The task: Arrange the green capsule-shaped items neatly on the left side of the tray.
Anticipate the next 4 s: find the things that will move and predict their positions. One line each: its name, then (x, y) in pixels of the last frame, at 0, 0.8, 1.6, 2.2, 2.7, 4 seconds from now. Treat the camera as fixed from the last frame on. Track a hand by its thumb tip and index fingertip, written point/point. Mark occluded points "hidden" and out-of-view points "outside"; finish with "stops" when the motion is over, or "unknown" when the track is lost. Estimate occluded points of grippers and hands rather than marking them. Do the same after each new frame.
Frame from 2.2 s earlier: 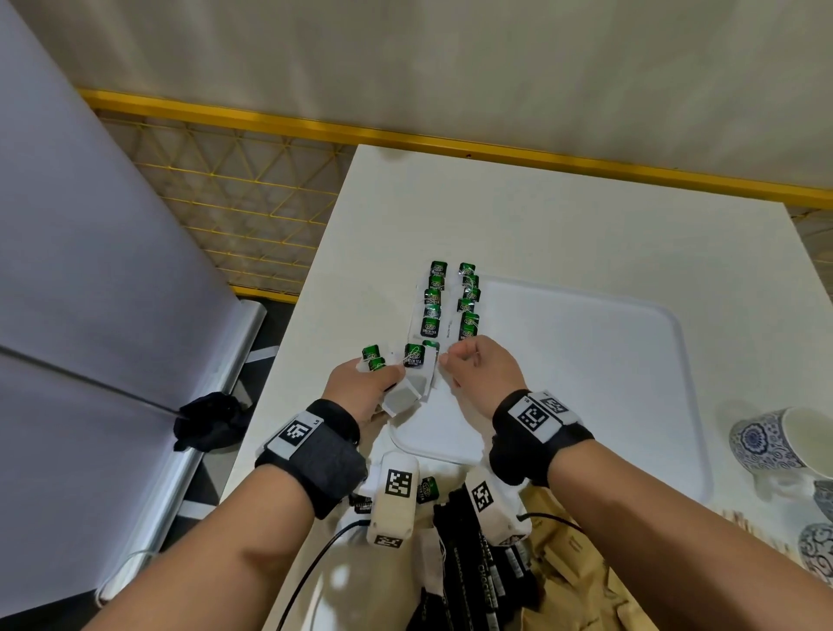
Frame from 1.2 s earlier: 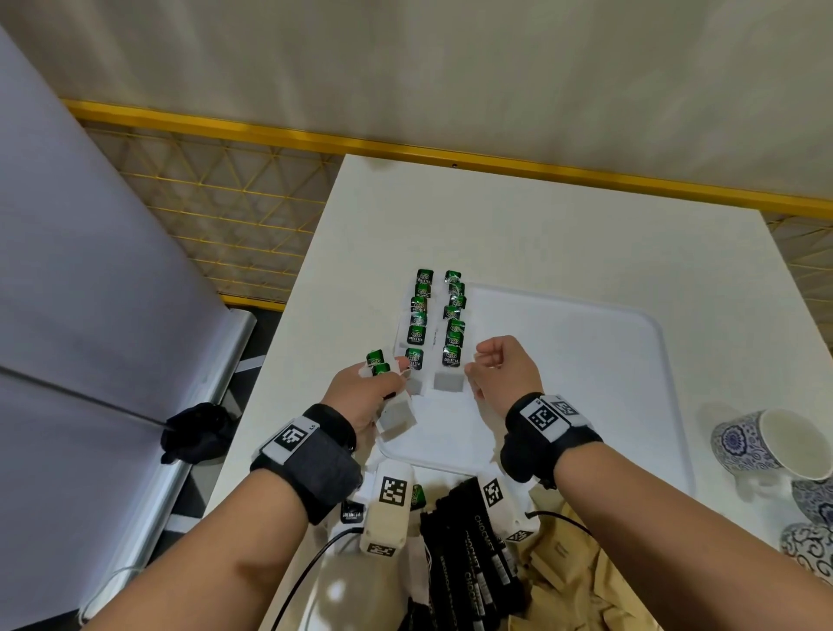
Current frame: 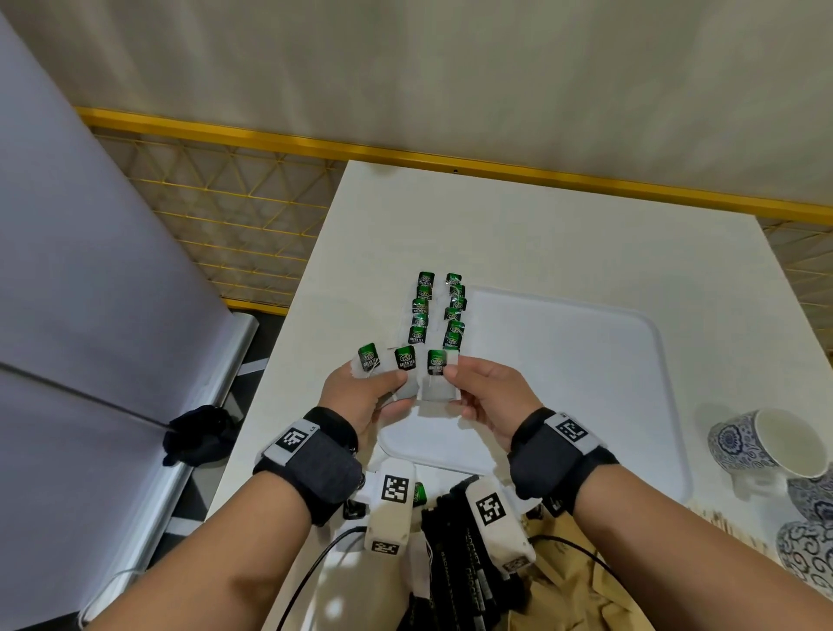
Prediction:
pair of white sachets with green tags: (437, 372) (430, 387) (449, 392) stops
white sachet with green tag: (370, 360) (386, 364) (393, 369) (398, 372) (399, 355) (357, 394)
left hand: (406, 379)/(403, 362) (418, 392)/(417, 363) (413, 396)/(422, 371) (416, 396)/(428, 373) (417, 378)/(424, 356) (353, 412)/(369, 406)
right hand: (443, 368)/(444, 362) (436, 381)/(437, 395) (453, 387)/(457, 401) (452, 391)/(475, 379) (470, 368)/(470, 358) (413, 387)/(418, 393)

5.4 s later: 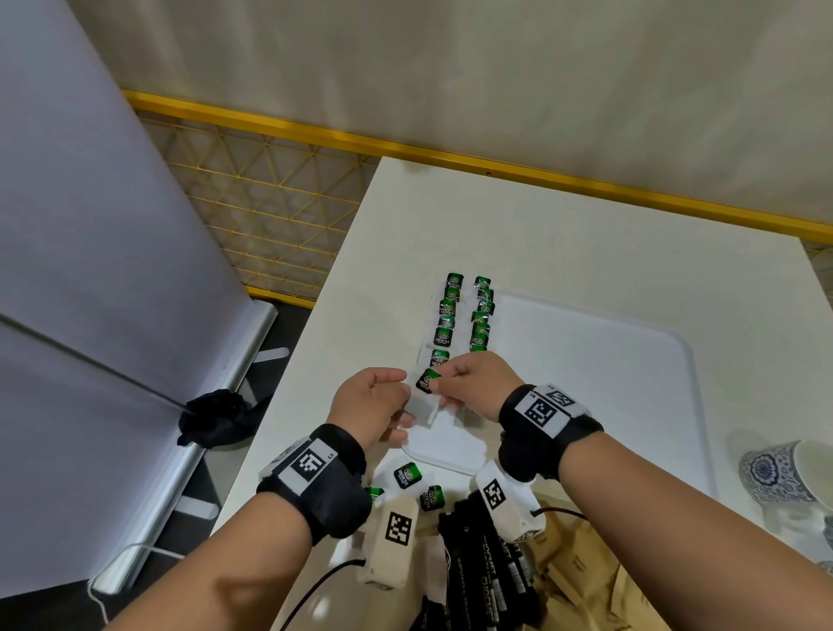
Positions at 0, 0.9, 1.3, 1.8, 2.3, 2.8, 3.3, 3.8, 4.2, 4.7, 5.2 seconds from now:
white sachet with green tag: (424, 392) (431, 390) (435, 381) (437, 377) (431, 375) stops
white sachet with green tag: hidden hidden hidden hidden hidden hidden hidden (430, 582) (409, 582) (423, 551) (448, 526)
white sachet with green tag: hidden hidden hidden hidden hidden hidden (354, 471) (354, 471) (356, 470) (358, 474) (368, 519)
left hand: (404, 388)/(406, 378) (425, 411)/(432, 397) (430, 401)/(440, 387) (419, 376)/(430, 361) (420, 343)/(424, 322) (410, 353)/(413, 333) (390, 396)/(399, 381) (354, 537)/(352, 486) (378, 521)/(361, 492) (377, 507)/(343, 449) (373, 532)/(360, 521)
right hand: (430, 382)/(436, 394) (443, 349)/(444, 349) (453, 341)/(454, 347) (490, 325)/(478, 314) (505, 350)/(503, 318) (511, 382)/(517, 355) (497, 410)/(487, 401) (454, 565)/(411, 533) (417, 566)/(415, 572) (433, 527)/(417, 522) (459, 506)/(446, 507)

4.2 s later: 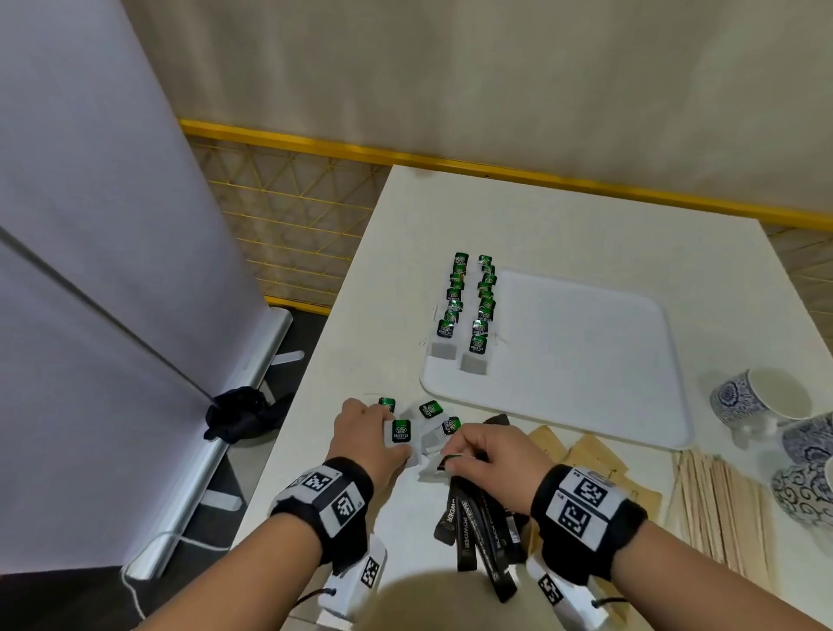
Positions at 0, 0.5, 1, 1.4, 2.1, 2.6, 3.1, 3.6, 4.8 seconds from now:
white sachet with green tag: (439, 467) (447, 452) (466, 434) (475, 449) (475, 455) (488, 385) (443, 353) (445, 344) (444, 340)
white sachet with green tag: (427, 412) (427, 412) (427, 412) (427, 412) (462, 411) (434, 377) (436, 366) (436, 358) (456, 353)
white sachet with green tag: hidden hidden hidden hidden hidden (401, 363) (405, 353) (406, 346) (412, 350)
white sachet with green tag: (387, 407) (388, 413) (399, 443) (433, 414) (447, 417) (414, 352) (415, 343) stops
left hand: (408, 444)/(392, 423) (406, 434)/(374, 392) (404, 450)/(393, 442) (445, 425)/(430, 425) (452, 442)/(438, 410) (422, 386)/(422, 368) (420, 375)/(424, 357) (421, 366)/(422, 351) (438, 371)/(438, 364)
right hand: (444, 460)/(443, 463) (454, 437)/(441, 432) (475, 420)/(465, 420) (473, 438)/(471, 441) (479, 450)/(477, 453) (499, 372)/(483, 368) (450, 342)/(437, 337) (452, 333)/(455, 324) (464, 349)/(465, 347)

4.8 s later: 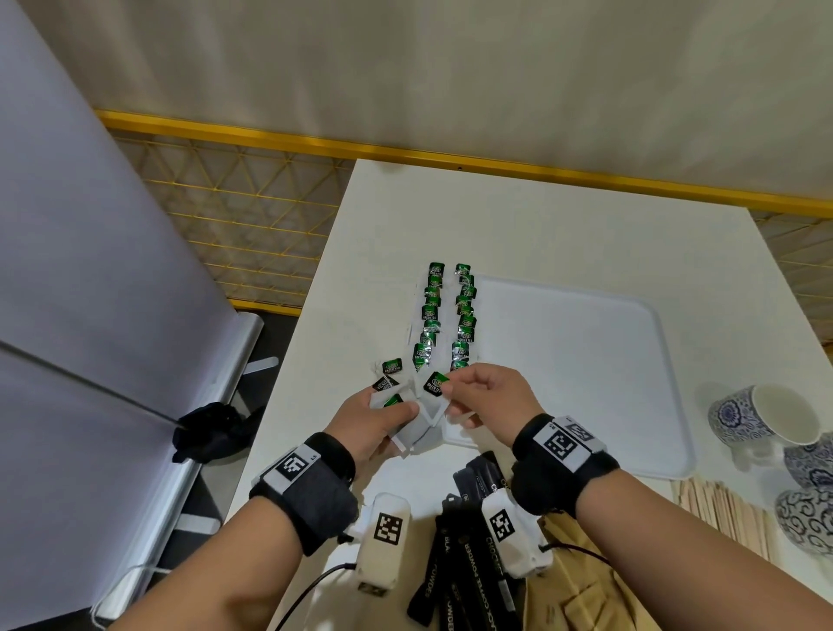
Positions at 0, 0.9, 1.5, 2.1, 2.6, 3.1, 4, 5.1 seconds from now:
white sachet with green tag: (433, 390) (450, 412) hidden hidden (451, 394) stops
white sachet with green tag: hidden (402, 413) (424, 412) (415, 409) (421, 399) stops
white sachet with green tag: (396, 407) (381, 405) (395, 401) (359, 397) (371, 400) (391, 400) (437, 454) (456, 415)
white sachet with green tag: (384, 385) (369, 382) (384, 378) (343, 375) (357, 376) (379, 373) (404, 398) (410, 390)
white sachet with green tag: (392, 371) (373, 367) (388, 363) (342, 360) (358, 360) (383, 359) (410, 386) (414, 373)
left hand: (414, 410)/(415, 398) (397, 407)/(396, 398) (411, 408)/(410, 395) (368, 399)/(370, 386) (382, 401)/(383, 387) (404, 402)/(406, 398) (421, 421)/(426, 409) (421, 410)/(426, 405)
right hand: (442, 385)/(443, 383) (463, 392)/(463, 394) (444, 386)/(438, 381) (429, 393)/(429, 394) (456, 383)/(465, 370) (470, 392)/(479, 382) (443, 434)/(440, 415) (470, 402)/(466, 389)

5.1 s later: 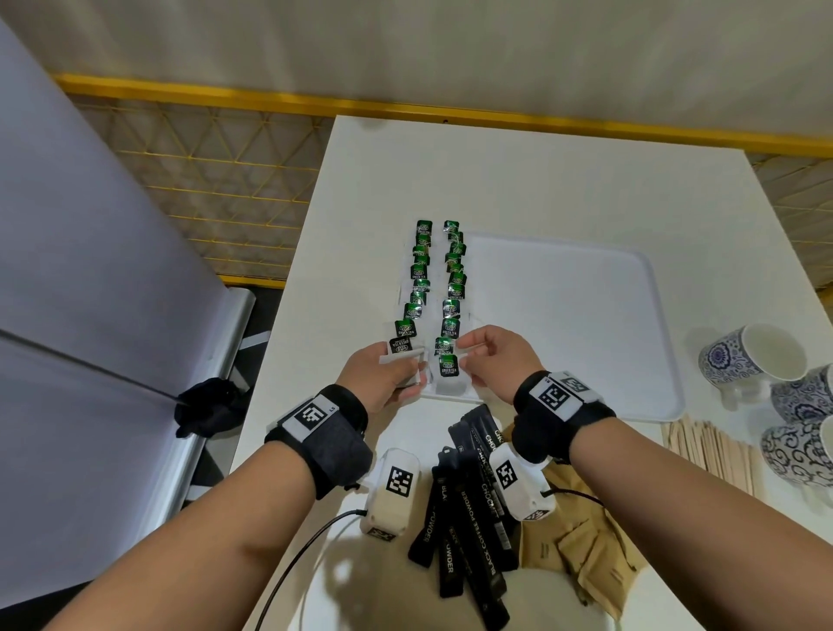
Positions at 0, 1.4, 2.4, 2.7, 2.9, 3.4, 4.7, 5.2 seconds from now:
white sachet with green tag: (401, 349) (405, 346) (403, 389) (411, 394) (421, 377) (413, 351) (410, 335) (410, 335)
white sachet with green tag: (405, 332) (411, 327) (396, 354) (380, 352) (371, 355) (335, 362) (390, 369) (375, 352)
left hand: (413, 368)/(418, 362) (416, 361)/(420, 354) (397, 359)/(408, 367) (384, 356)/(397, 359) (374, 359)/(383, 362) (336, 360)/(346, 366) (407, 368)/(407, 361) (376, 349)/(383, 348)
right hand: (462, 358)/(457, 345) (457, 359)/(473, 336) (398, 390)/(415, 367) (413, 403)/(414, 373) (426, 386)/(418, 357) (420, 356)/(414, 335) (425, 357)/(425, 351) (442, 355)/(433, 338)

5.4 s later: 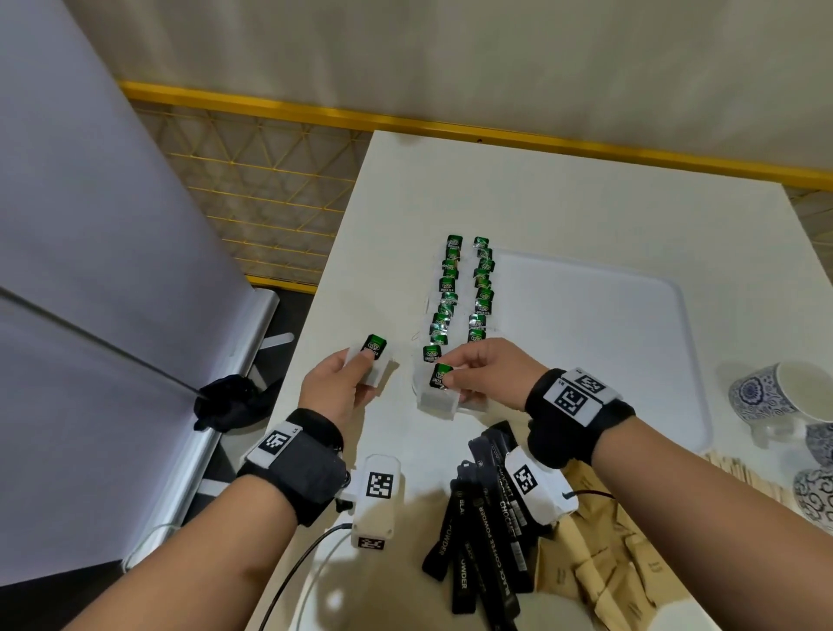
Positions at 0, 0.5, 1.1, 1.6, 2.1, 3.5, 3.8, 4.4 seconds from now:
white sachet with green tag: (440, 384) (434, 368) (434, 371) (441, 364) stops
white sachet with green tag: (371, 355) (369, 364) (381, 359) (413, 362) (445, 367) hidden hidden hidden
left hand: (371, 349)/(374, 352) (368, 362)/(367, 354) (380, 361)/(380, 351) (409, 370)/(403, 344) (428, 379)/(419, 352) (427, 329)/(432, 318) (427, 322)/(431, 312) (411, 321)/(412, 304)
right hand: (443, 379)/(434, 368) (438, 359)/(429, 346) (432, 382)/(428, 374) (439, 338)/(439, 362) (447, 364)/(453, 368) (505, 338)/(495, 324) (500, 334)/(499, 330) (512, 301)/(495, 273)

